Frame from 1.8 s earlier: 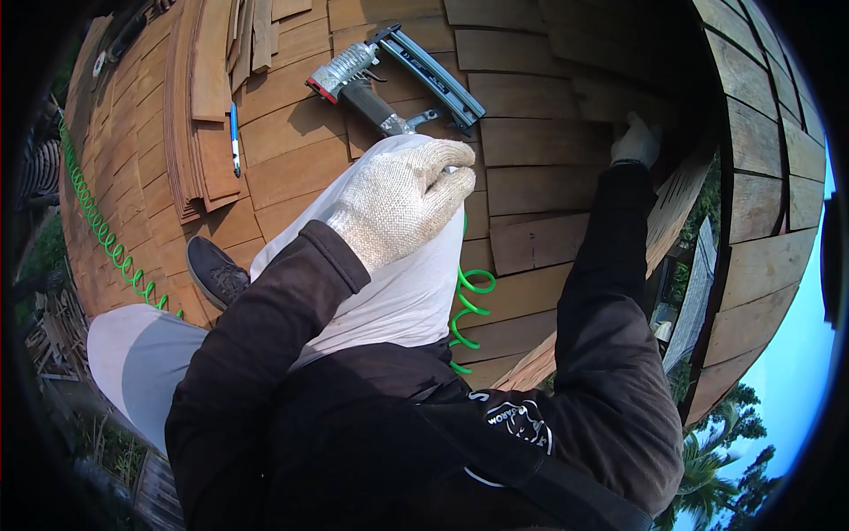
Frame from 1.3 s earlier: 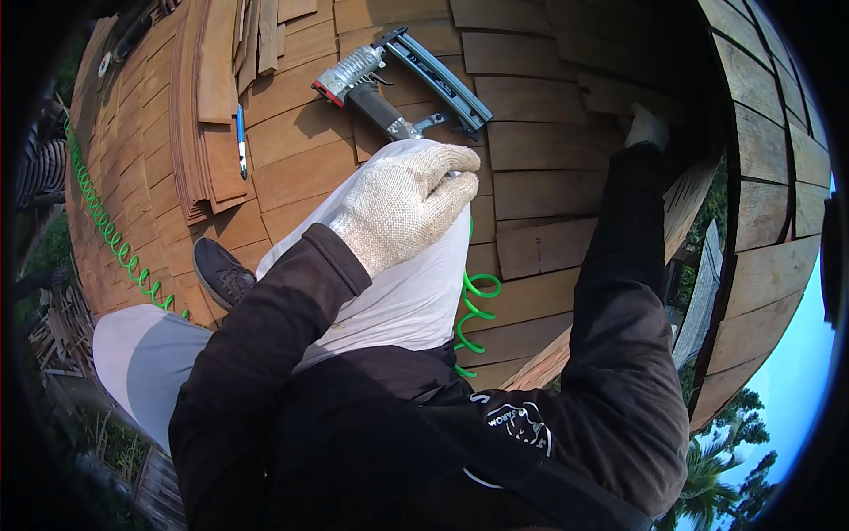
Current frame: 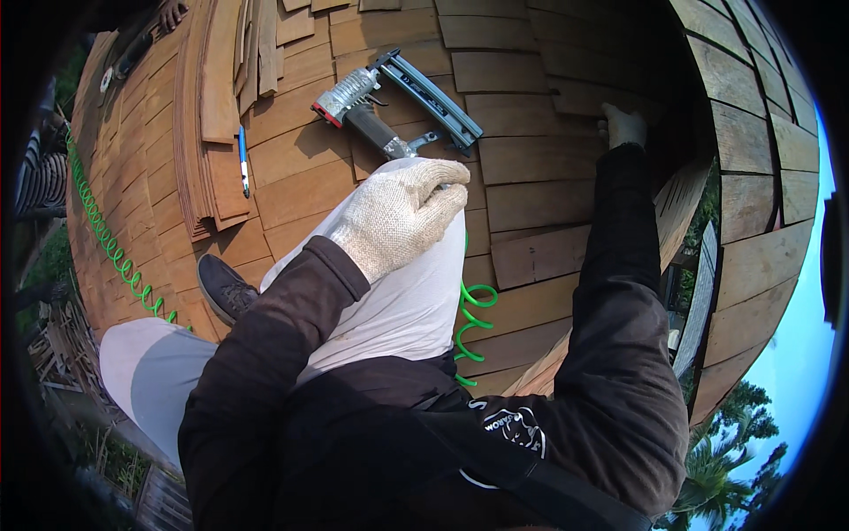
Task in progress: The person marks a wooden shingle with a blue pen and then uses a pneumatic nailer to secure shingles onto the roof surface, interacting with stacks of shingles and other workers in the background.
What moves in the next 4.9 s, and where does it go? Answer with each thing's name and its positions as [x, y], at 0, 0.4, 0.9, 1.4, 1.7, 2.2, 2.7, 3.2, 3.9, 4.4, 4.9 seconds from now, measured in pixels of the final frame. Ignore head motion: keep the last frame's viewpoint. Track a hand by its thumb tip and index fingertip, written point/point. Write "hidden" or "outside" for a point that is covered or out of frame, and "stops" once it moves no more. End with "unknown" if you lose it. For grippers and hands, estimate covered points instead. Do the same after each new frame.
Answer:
pneumatic nailer: [378, 104] [378, 104] [378, 104] [378, 104] [378, 104] [378, 104] [378, 104] [378, 104] [378, 104] [379, 99] [382, 86]
left hand: [460, 196]/[460, 177] [459, 194]/[460, 179] [457, 195]/[459, 178] [457, 189]/[457, 173] [458, 190]/[460, 174] [454, 189]/[458, 176] [450, 185]/[456, 174] [446, 183]/[450, 173] [450, 181]/[455, 173] [420, 207]/[416, 176] [223, 313]/[222, 261]
right hand: [605, 105]/[619, 112] [609, 112]/[634, 118] [612, 108]/[630, 113] [614, 107]/[624, 114] [618, 109]/[627, 115] [598, 101]/[619, 97] [588, 99]/[619, 97] [585, 99]/[614, 103] [573, 92]/[605, 87] [386, 152]/[405, 125] [375, 139]/[392, 110]

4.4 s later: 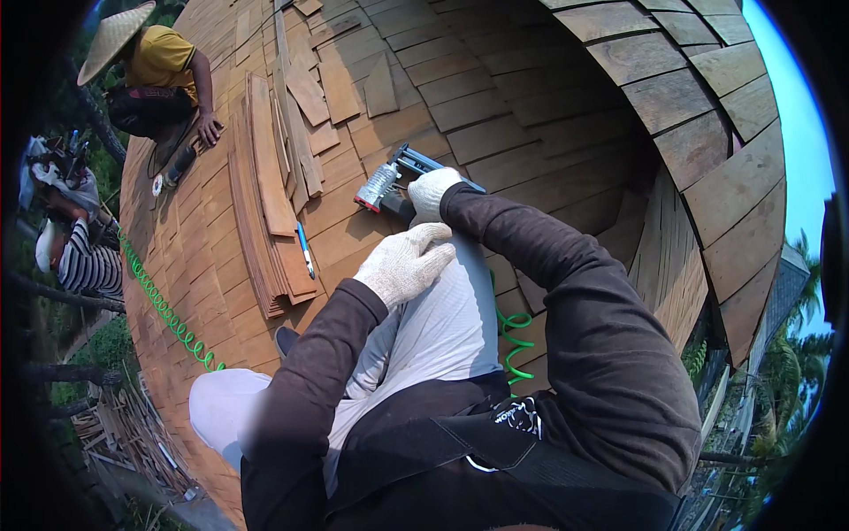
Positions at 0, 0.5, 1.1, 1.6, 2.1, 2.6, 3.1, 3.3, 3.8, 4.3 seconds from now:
pneumatic nailer: [401, 186] [399, 175] [507, 130] [596, 143] [592, 147] [582, 132] [587, 161] [585, 158] [461, 155] [409, 181]
left hand: [445, 254]/[439, 234] [308, 345]/[304, 311] [295, 322]/[291, 295] [291, 321]/[288, 297] [286, 322]/[282, 295] [288, 322]/[285, 300] stops
right hand: [416, 226]/[426, 202] [405, 217]/[413, 192] [506, 132]/[508, 145] [597, 123]/[597, 134] [592, 126]/[591, 137] [580, 112]/[579, 121] [589, 141]/[586, 150] [581, 140]/[580, 149] [478, 186]/[484, 148] [431, 228]/[406, 184]

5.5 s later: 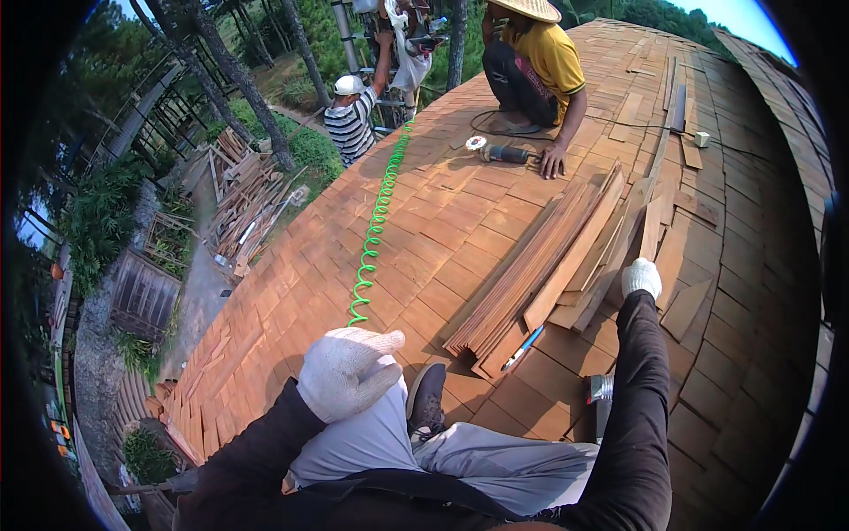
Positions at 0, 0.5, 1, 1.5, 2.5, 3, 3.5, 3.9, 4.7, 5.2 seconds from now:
wooden shingle: [650, 232] [731, 316] [699, 513] stops
left hand: [396, 373]/[398, 340] [392, 359]/[400, 330] [383, 357]/[396, 326] [376, 359]/[390, 328] stops
right hand: [638, 266]/[640, 270] [703, 354]/[702, 345] [670, 505]/[672, 508] [674, 499]/[677, 503] [670, 497]/[692, 503] [677, 500]/[696, 503] [692, 505]/[699, 506] [688, 506]/[693, 509] [679, 501]/[698, 501] [680, 500]/[700, 503]

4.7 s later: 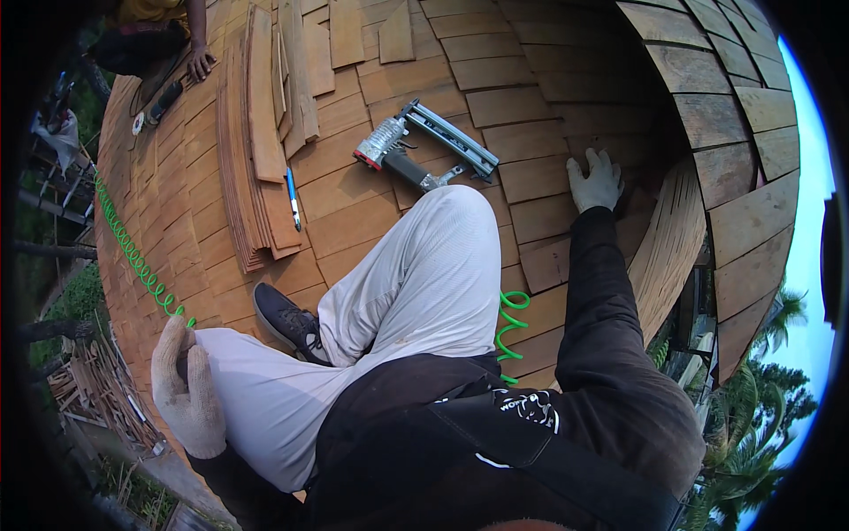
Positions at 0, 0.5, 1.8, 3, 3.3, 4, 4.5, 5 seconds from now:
pneumatic nailer: [409, 146] [409, 146] [401, 112] [608, 176] [609, 176] [511, 123] [370, 167] [369, 176]
left hand: [191, 355]/[172, 321] [193, 358]/[173, 324] [191, 385]/[171, 351] [192, 389]/[170, 350] [191, 394]/[170, 353] [194, 379]/[174, 341] [192, 376]/[170, 342] [181, 381]/[163, 346]
right hand: [573, 163]/[592, 150] [572, 161]/[594, 149] [417, 145]/[436, 118] [618, 168]/[615, 177] [616, 166]/[611, 177] [511, 158]/[516, 136] [400, 204]/[369, 168] [559, 145]/[586, 123]

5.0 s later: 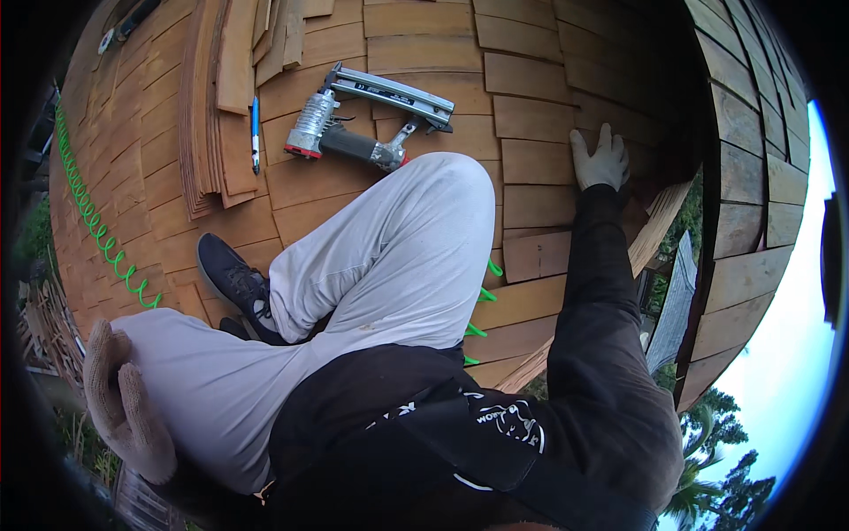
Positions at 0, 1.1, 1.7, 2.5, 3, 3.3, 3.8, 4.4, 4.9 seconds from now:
left hand: [120, 372]/[97, 328] [111, 310]/[98, 271] [109, 317]/[96, 278] [109, 325]/[93, 284] stops
right hand: [568, 132]/[601, 118] [578, 141]/[613, 145] [575, 139]/[612, 143] [582, 140]/[611, 143] stops

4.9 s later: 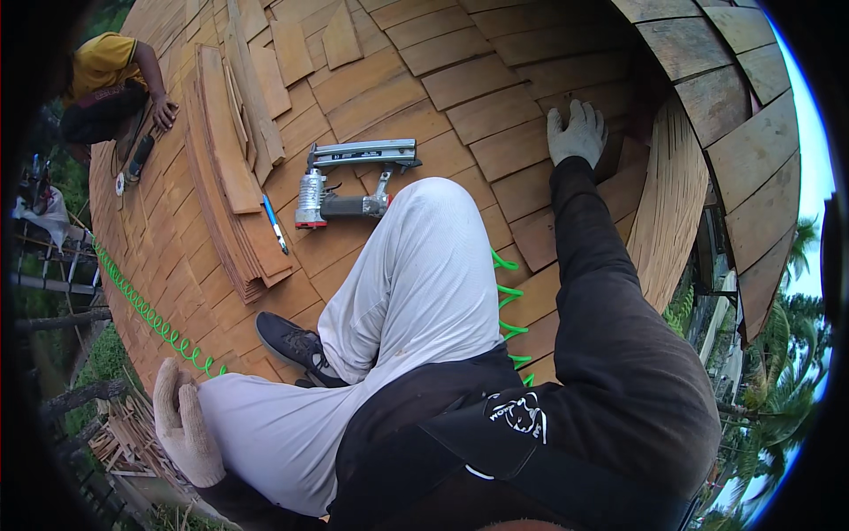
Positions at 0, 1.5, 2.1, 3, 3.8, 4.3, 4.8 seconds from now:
pneumatic nailer: [342, 186] [342, 186] [342, 186] [342, 186] [336, 184] [343, 179] [349, 160]
left hand: [183, 390]/[168, 364] [181, 380]/[167, 356] [179, 379]/[167, 356] [197, 389]/[178, 365] [189, 414]/[170, 380] [189, 420]/[165, 384] [208, 405]/[175, 372]
right hand: [555, 111]/[577, 101] [516, 122]/[534, 106] [470, 143]/[487, 124] [378, 106]/[382, 87] [317, 230]/[327, 207] [360, 217]/[362, 197] [367, 194]/[366, 174]

